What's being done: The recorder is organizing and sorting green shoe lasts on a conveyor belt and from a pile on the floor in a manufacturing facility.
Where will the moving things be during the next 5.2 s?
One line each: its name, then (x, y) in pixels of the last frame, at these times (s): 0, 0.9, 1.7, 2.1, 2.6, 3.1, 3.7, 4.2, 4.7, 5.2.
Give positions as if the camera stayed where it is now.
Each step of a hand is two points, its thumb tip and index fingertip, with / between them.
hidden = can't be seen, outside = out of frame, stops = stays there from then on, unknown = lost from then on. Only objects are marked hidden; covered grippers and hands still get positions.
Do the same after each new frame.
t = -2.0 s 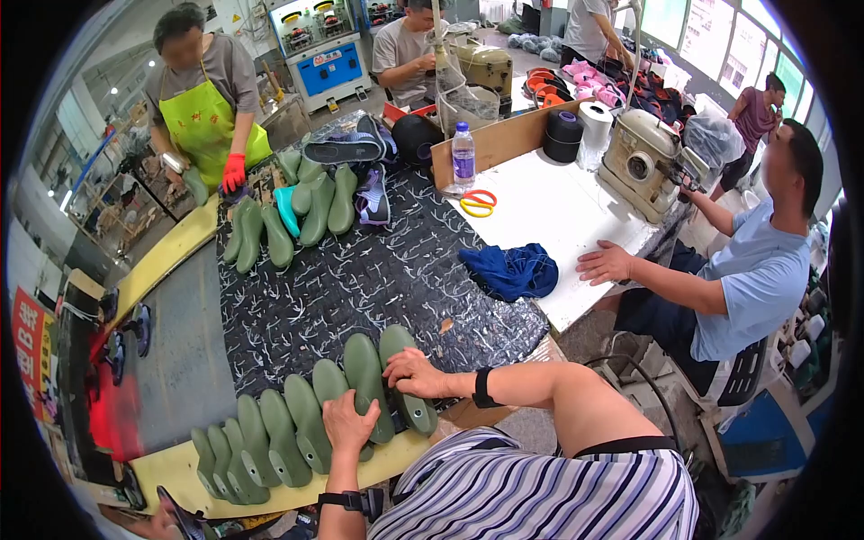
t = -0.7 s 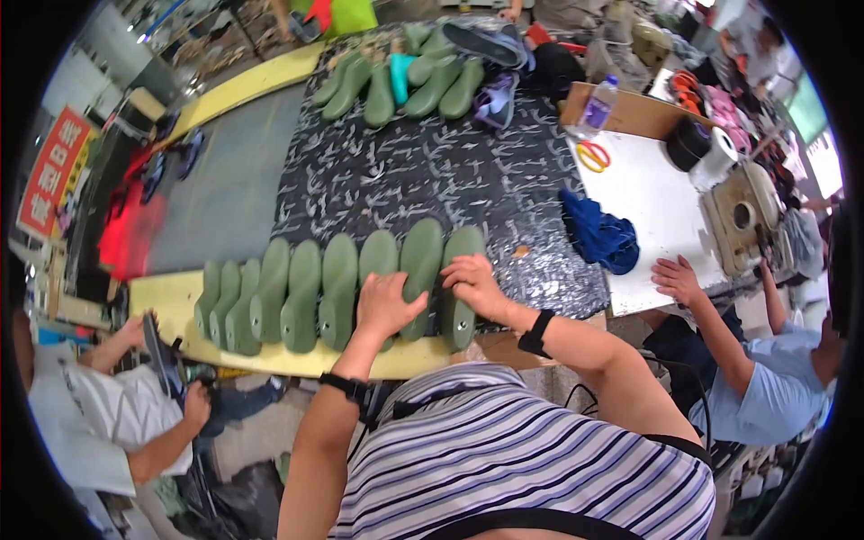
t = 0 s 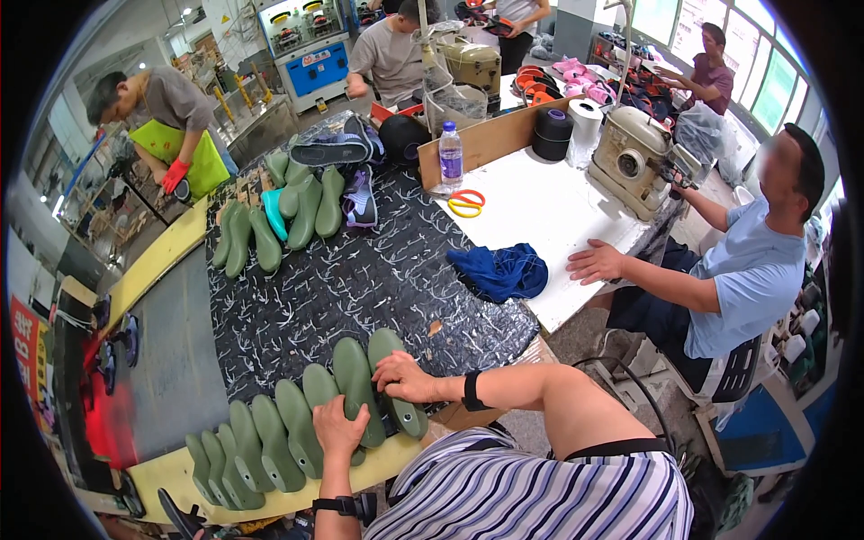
green shoe last: (277, 443) (277, 443) (277, 443) (277, 443) (277, 443) (277, 443) (277, 443) (272, 434) (239, 436) (241, 447)
green shoe last: (251, 445) (251, 445) (251, 445) (251, 445) (251, 445) (251, 445) (251, 445) (247, 441) (227, 456) (230, 463)
green shoe last: (236, 467) (236, 467) (236, 467) (236, 467) (236, 467) (235, 458) (212, 466) stops
green shoe last: (217, 468) (217, 468) (217, 468) (217, 468) (217, 468) (217, 470) (200, 477) stops
left hand: (364, 409)/(343, 400) (368, 406)/(347, 396) (371, 401)/(349, 397) (370, 397)/(352, 401) (268, 460)/(257, 459) (248, 470)/(230, 473) (223, 452)/(205, 457) (288, 453)/(266, 456) (253, 445)/(228, 451) (344, 435)/(324, 436)
right hand: (387, 391)/(385, 391) (394, 388)/(386, 388) (397, 380)/(390, 381) (399, 379)/(392, 381) (402, 375)/(394, 378) (403, 377)/(397, 377) (400, 377)/(393, 377) stops

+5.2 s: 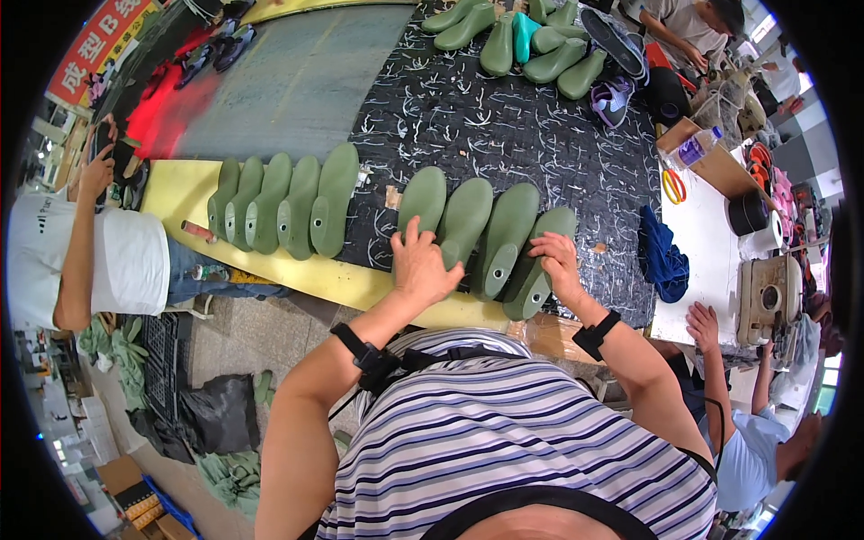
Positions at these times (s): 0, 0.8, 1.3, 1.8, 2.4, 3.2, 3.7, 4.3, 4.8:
green shoe last: (540, 263) (526, 257) (489, 244) stops
green shoe last: (505, 240) (492, 230) (448, 220) stops
green shoe last: (462, 229) (407, 218) stops
green shoe last: (419, 219) (362, 225) stops
left hand: (457, 266)/(432, 251) (499, 267)/(494, 225) (453, 252)/(459, 240) (445, 252)/(451, 241) (445, 248)/(450, 238) (446, 242)/(451, 230) (366, 400)/(355, 393) (168, 263)/(167, 263) (276, 300)/(274, 301)
right hand: (544, 262)/(534, 255) (526, 254)/(517, 249) (479, 245)/(472, 241) (474, 241)/(466, 238) (475, 239)/(467, 237) (480, 229)/(471, 232) (488, 223)/(475, 226) (445, 264)/(443, 247) (406, 393)/(405, 385)

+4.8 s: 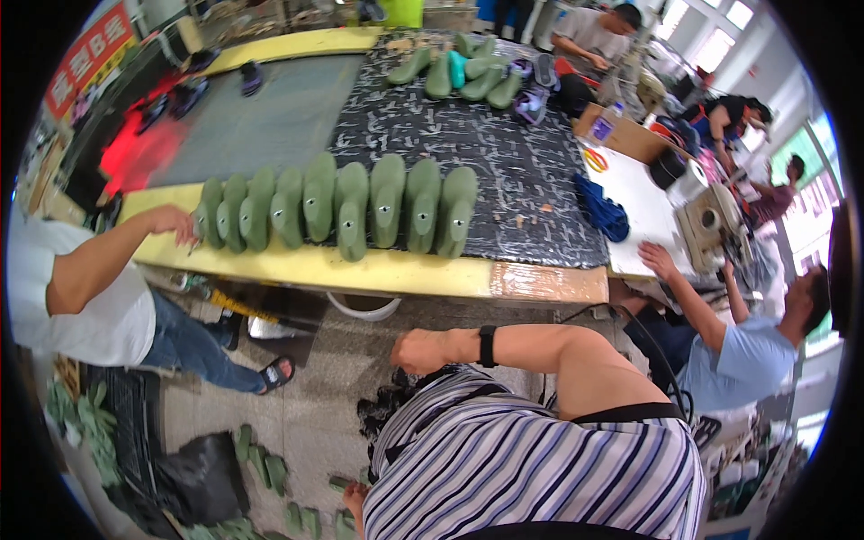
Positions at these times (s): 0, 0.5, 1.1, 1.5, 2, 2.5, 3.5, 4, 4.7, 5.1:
green shoe last: hidden hidden (262, 482) (262, 482) (262, 482) (262, 482) (266, 482) (234, 450) (262, 478) (262, 478)
green shoe last: hidden hidden (279, 490) (279, 490) (279, 490) (279, 490) (279, 490) (283, 490) (298, 491) (303, 495)
left hand: (252, 323)/(251, 326) (398, 490)/(406, 492) (460, 457)/(461, 456) (425, 495)/(425, 492) (390, 486)/(402, 486) (306, 460)/(309, 452) (305, 488)/(309, 487) (276, 487)/(285, 495) (298, 481)/(298, 498) (301, 485)/(304, 503)
right hand: (407, 368)/(403, 362) (410, 394)/(410, 390) (388, 388)/(386, 388) (338, 421)/(336, 419) (309, 440)/(306, 436) (282, 460)/(285, 451) (268, 475)/(260, 475) (233, 440)/(222, 433) (246, 460)/(240, 462) (250, 460)/(241, 458)

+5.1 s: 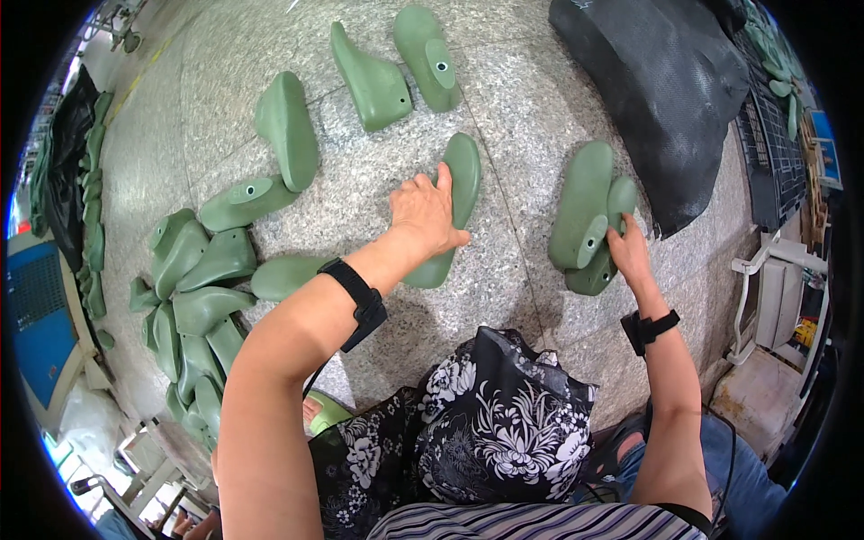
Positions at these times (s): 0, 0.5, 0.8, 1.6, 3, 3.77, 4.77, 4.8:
green shoe last: (606, 239) (605, 217) stops
green shoe last: (447, 209) (487, 211) (505, 156) (508, 142) (491, 118) stops
green shoe last: (427, 57) (427, 57) (428, 51) (467, 187) (467, 205) stops
green shoe last: outside outside outside outside outside (392, 23) (364, 83) (364, 83)
left hand: (462, 237)/(435, 168) (439, 156)/(429, 142) (460, 69)/(443, 40) (481, 222)/(478, 190) (403, 170)/(407, 142) (395, 163)/(401, 134) (435, 140)/(435, 111) (435, 142)/(436, 114)
right hand: (609, 227)/(626, 212) (454, 302)/(447, 270) (499, 203)/(500, 168) (503, 173)/(508, 148) (438, 1)/outside (399, 41)/(407, 11) (514, 12)/(512, 18) (527, 12)/(525, 17)

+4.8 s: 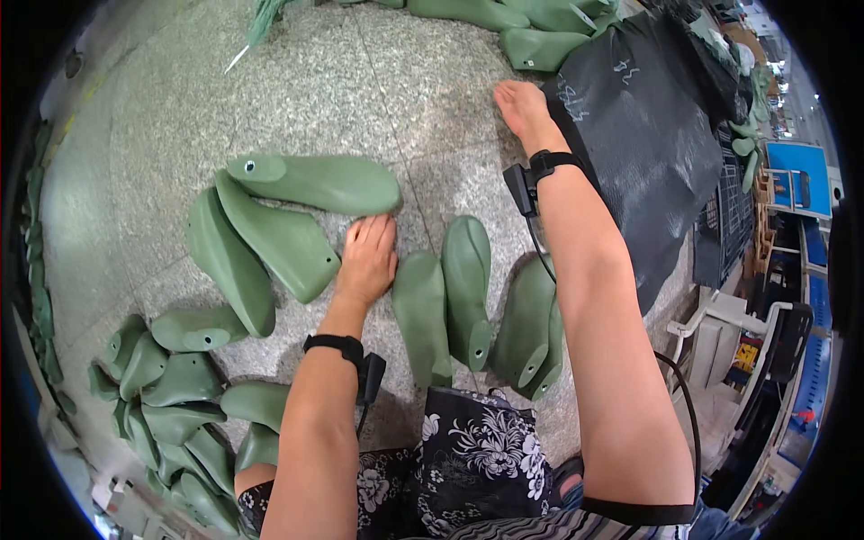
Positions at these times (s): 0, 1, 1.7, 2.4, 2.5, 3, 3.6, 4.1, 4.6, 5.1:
green shoe last: (279, 240) (279, 240) (279, 240) (279, 240) (279, 240) (279, 240) (279, 240) (287, 322) (327, 334) (316, 428)
green shoe last: (316, 182) (316, 182) (316, 182) (317, 160) (301, 189) (325, 193) (311, 267) (298, 240) stops
green shoe last: (263, 404) (263, 404) (263, 404) (263, 404) (263, 404) (263, 404) (263, 404) (255, 425) (318, 424) (330, 455)
green shoe last: (200, 328) (200, 328) (200, 328) (200, 328) (200, 328) (179, 360) (174, 334) stops
left hand: (390, 253)/(392, 222) (387, 257)/(391, 221) (386, 253)/(387, 220) (378, 267)/(383, 250) (331, 320)/(336, 311) (256, 361)/(253, 343) (195, 352)/(187, 336) (293, 401)/(295, 384) (355, 402)/(359, 396) (231, 363)/(233, 353)
right hand: (505, 80)/(500, 81) (518, 47)/(534, 37) (440, 56)/(458, 36) (310, 184)/(307, 142) (303, 212)/(296, 166) (362, 197)/(334, 165) (314, 280)/(292, 242) (296, 342)/(285, 289) (316, 342)/(327, 286) (284, 422)/(306, 373)

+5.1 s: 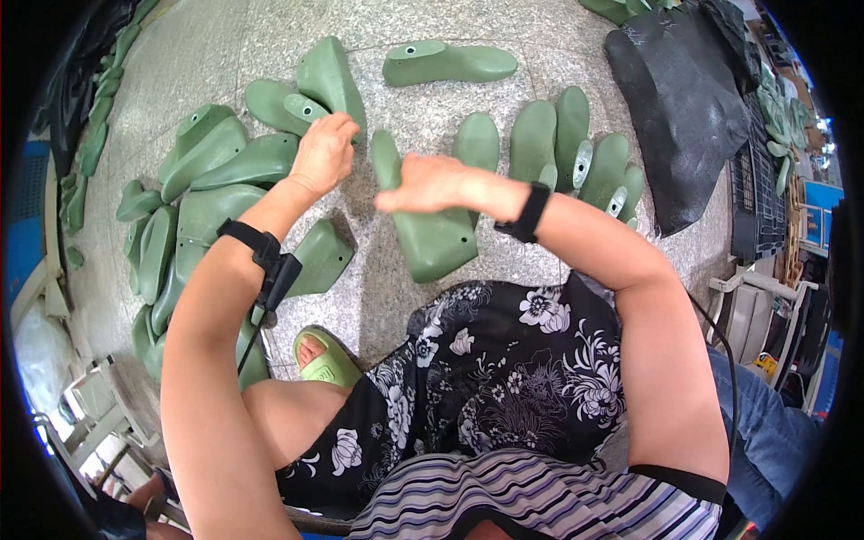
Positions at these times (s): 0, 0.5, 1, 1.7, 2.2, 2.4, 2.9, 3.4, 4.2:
green shoe last: (423, 211) (451, 194) (449, 194) (449, 194) (449, 194) (449, 194) (449, 194) (449, 194) hidden
green shoe last: (450, 63) (450, 63) (458, 64) (396, 136) (401, 146) (389, 113) (382, 84) (384, 91) hidden
green shoe last: (332, 84) (332, 84) (332, 84) (332, 84) (358, 57) (419, 35) (433, 97) (423, 93) hidden
left hand: (343, 142)/(354, 130) (376, 130)/(386, 118) (437, 69)/(437, 52) (405, 182)/(378, 163) (407, 194)/(385, 177) (405, 150)/(381, 139) (404, 111)/(383, 108) (255, 267)/(248, 264) outside
right hand: (383, 204)/(415, 178) (443, 184)/(443, 160) (443, 210)/(434, 189) (431, 112)/(430, 108) (394, 74)/(406, 71) (471, 17)/(483, 20) (432, 70)/(440, 64) (521, 142)/(518, 141) (97, 122)/(114, 101)

